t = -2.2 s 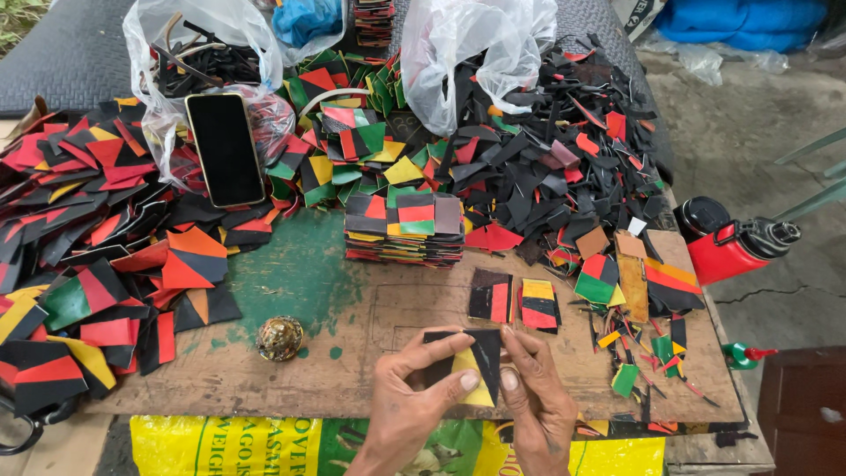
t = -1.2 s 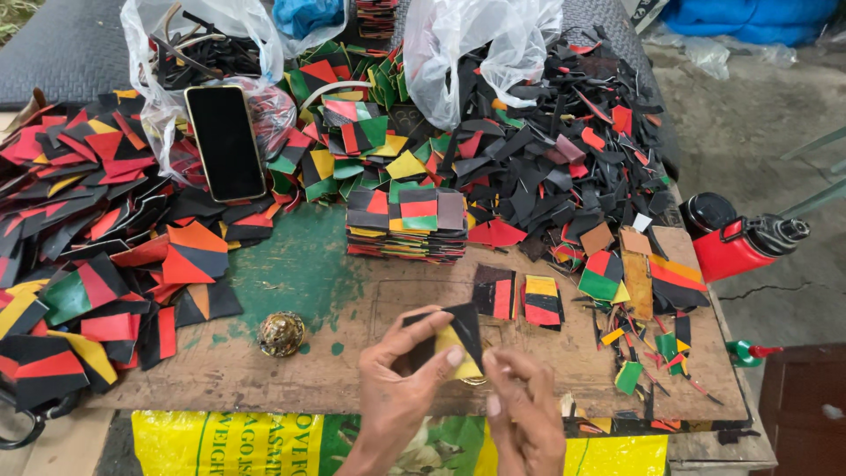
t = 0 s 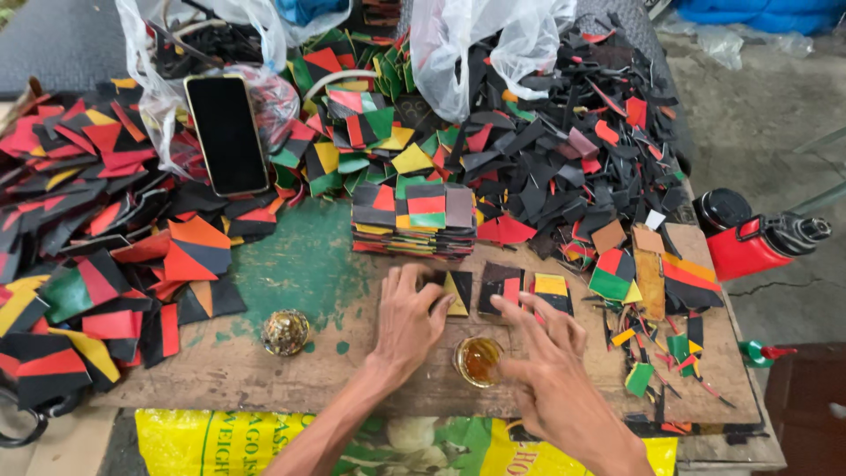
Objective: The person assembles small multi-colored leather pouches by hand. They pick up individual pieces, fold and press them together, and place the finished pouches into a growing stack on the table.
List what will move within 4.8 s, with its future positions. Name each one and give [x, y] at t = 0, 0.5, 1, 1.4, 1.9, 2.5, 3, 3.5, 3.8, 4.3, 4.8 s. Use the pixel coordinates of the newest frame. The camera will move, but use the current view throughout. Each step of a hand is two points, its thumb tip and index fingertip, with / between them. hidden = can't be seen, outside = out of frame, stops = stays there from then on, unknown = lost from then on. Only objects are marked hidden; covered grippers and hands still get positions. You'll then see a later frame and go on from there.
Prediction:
yellow, red and black striped leather piece: [426, 205] [426, 205] [427, 206] [423, 309] [457, 381] [471, 372] [470, 372] [464, 364] [460, 357] [464, 365] [465, 367]
left hand: [451, 299]/[443, 294] [425, 221]/[411, 184] [425, 208]/[414, 169] [416, 296]/[414, 279] [458, 382]/[461, 352] [482, 377]/[477, 341] [482, 372]/[476, 337] [475, 366]/[469, 330] [472, 359]/[463, 326] [474, 367]/[468, 332] [476, 369]/[472, 334]
right hand: [525, 391]/[499, 374] [523, 395]/[498, 383] [522, 389]/[502, 383] [521, 405]/[496, 387] [515, 391]/[517, 351] [505, 388]/[506, 340] [506, 394]/[503, 345] [496, 408]/[497, 361] [496, 414]/[494, 377] [508, 403]/[511, 337] [501, 403]/[499, 341]

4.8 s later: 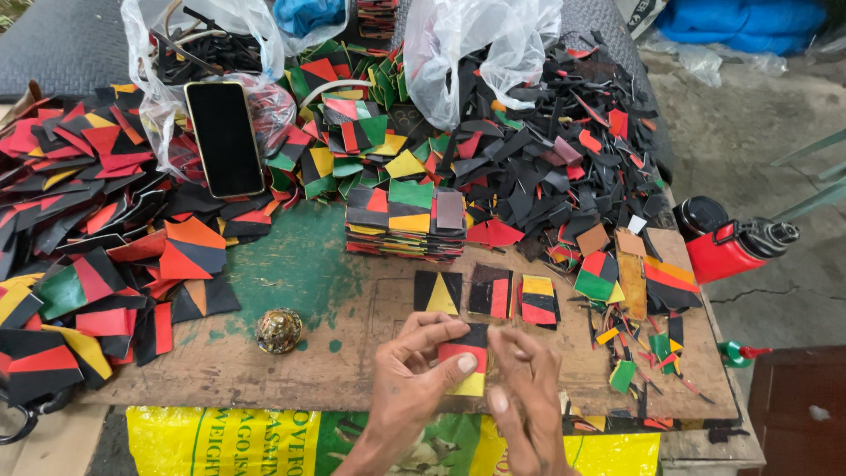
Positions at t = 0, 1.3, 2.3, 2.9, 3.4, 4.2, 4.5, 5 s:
yellow, red and black striped leather piece: [461, 358] [433, 339] [460, 359] [455, 355] stops
left hand: [471, 363]/[468, 330] [431, 348]/[425, 315] [463, 368]/[462, 330] [460, 365]/[458, 327] [463, 366]/[461, 328] [459, 364]/[458, 326] stops
right hand: [496, 396]/[494, 336] [508, 382]/[496, 374] [496, 384]/[492, 343] [498, 386]/[488, 351] [499, 387]/[491, 350] [511, 395]/[490, 354] [505, 396]/[504, 350] [485, 424]/[485, 346]

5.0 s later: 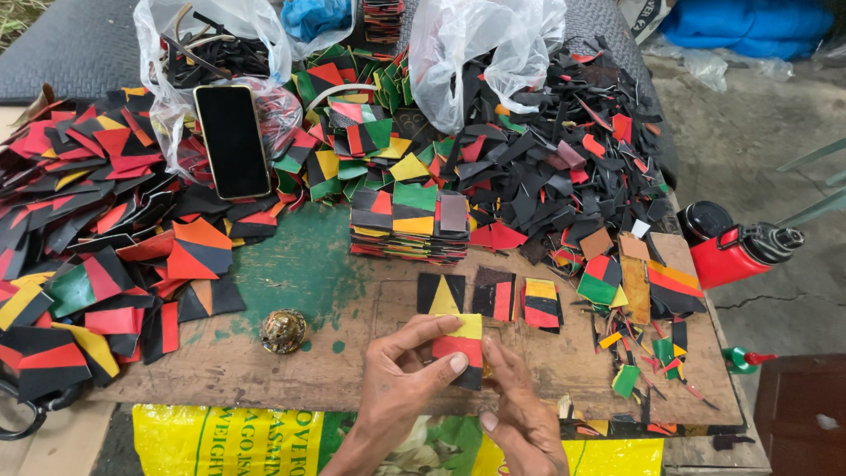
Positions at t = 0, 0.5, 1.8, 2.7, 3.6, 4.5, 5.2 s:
yellow, red and black striped leather piece: [457, 352] [457, 350] [442, 332] [450, 292] stops
left hand: [462, 363]/[460, 324] [460, 362]/[459, 323] [453, 352]/[439, 307] [448, 298]/[447, 274] [447, 293]/[445, 283] [454, 232]/[448, 210] [456, 218]/[456, 186]
right hand: [487, 426]/[488, 348] [487, 427]/[485, 349] [483, 419]/[473, 360] [532, 381]/[508, 346] [521, 390]/[477, 361] [518, 399]/[495, 386] [515, 406]/[488, 377]

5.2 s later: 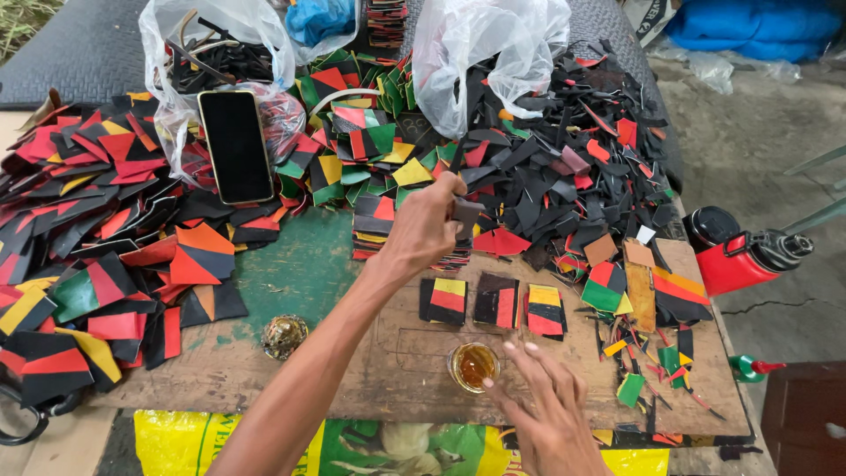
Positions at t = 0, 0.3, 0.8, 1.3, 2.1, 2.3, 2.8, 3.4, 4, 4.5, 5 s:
small brown leather piece: [464, 218] [465, 268] [449, 314] [473, 369] [475, 367] [468, 355] [471, 356] [479, 370] [453, 302] [456, 305] [460, 306]
left hand: [457, 222]/[457, 191] [455, 274]/[448, 265] [445, 334]/[437, 322] [472, 383]/[476, 345] [475, 379]/[479, 344] [466, 368]/[469, 333] [472, 369]/[473, 335] [473, 381]/[478, 348] [447, 306]/[447, 285] [449, 306]/[451, 286] [460, 305]/[461, 295]
right hand: [516, 412]/[489, 383] [513, 421]/[497, 381] [520, 425]/[500, 386] [496, 404]/[508, 345] [500, 402]/[499, 349] [503, 409]/[492, 372] [513, 411]/[495, 373] [516, 391]/[502, 346] [516, 408]/[491, 388] [510, 403]/[495, 389] [520, 398]/[504, 387]

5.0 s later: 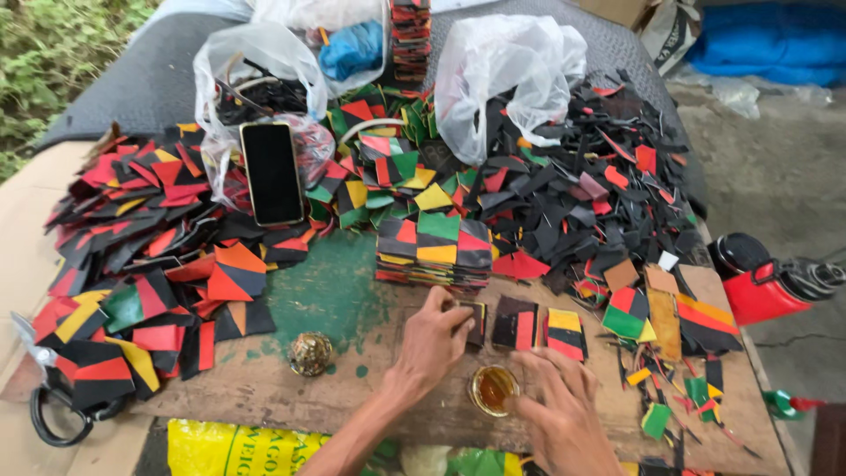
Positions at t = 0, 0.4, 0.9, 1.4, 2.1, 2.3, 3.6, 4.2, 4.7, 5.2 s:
black leather piece with red patch: [398, 237] [398, 237] [394, 229] [380, 227] [465, 408] [471, 401] [465, 387] [453, 376] [407, 311] [415, 323]
left hand: [472, 321]/[472, 311] [407, 244]/[389, 205] [407, 244]/[398, 209] [376, 231]/[383, 220] [475, 399]/[467, 359] [484, 410]/[484, 375] [481, 397]/[476, 356] [468, 382]/[462, 343] [410, 316]/[411, 298] [417, 327]/[419, 309]
right hand: [533, 415]/[516, 403] [543, 428]/[517, 397] [542, 428]/[516, 398] [538, 435]/[517, 398] [521, 417]/[527, 370] [514, 414]/[519, 369] [508, 424]/[503, 387] [504, 428]/[489, 394] [530, 420]/[506, 402] [529, 415]/[514, 406]

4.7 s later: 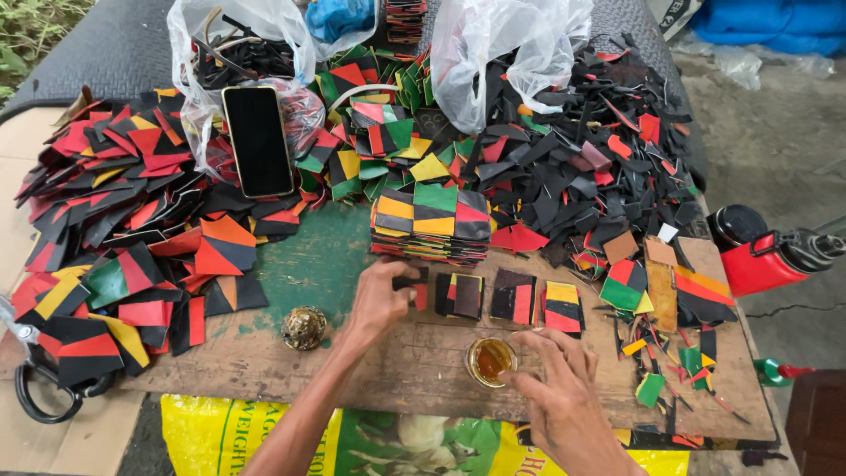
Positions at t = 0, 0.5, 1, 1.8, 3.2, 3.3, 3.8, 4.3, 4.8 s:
green, black and yellow leather piece: [435, 210] [435, 210] [435, 210] [426, 283] [480, 376] [480, 378] [471, 367] [475, 366] [468, 356]
left hand: [412, 293]/[414, 274] [419, 304]/[422, 285] [439, 217]/[423, 175] [412, 269]/[410, 257] [485, 379]/[490, 351] [486, 380]/[491, 351] [483, 376]/[483, 340] [489, 383]/[489, 339] [485, 375]/[476, 326]
right hand: [534, 398]/[510, 379] [532, 392]/[518, 384] [537, 390]/[522, 380] [543, 415]/[517, 385] [519, 403]/[521, 361] [515, 405]/[519, 361] [506, 415]/[507, 372] [504, 414]/[512, 367] [503, 422]/[504, 385]

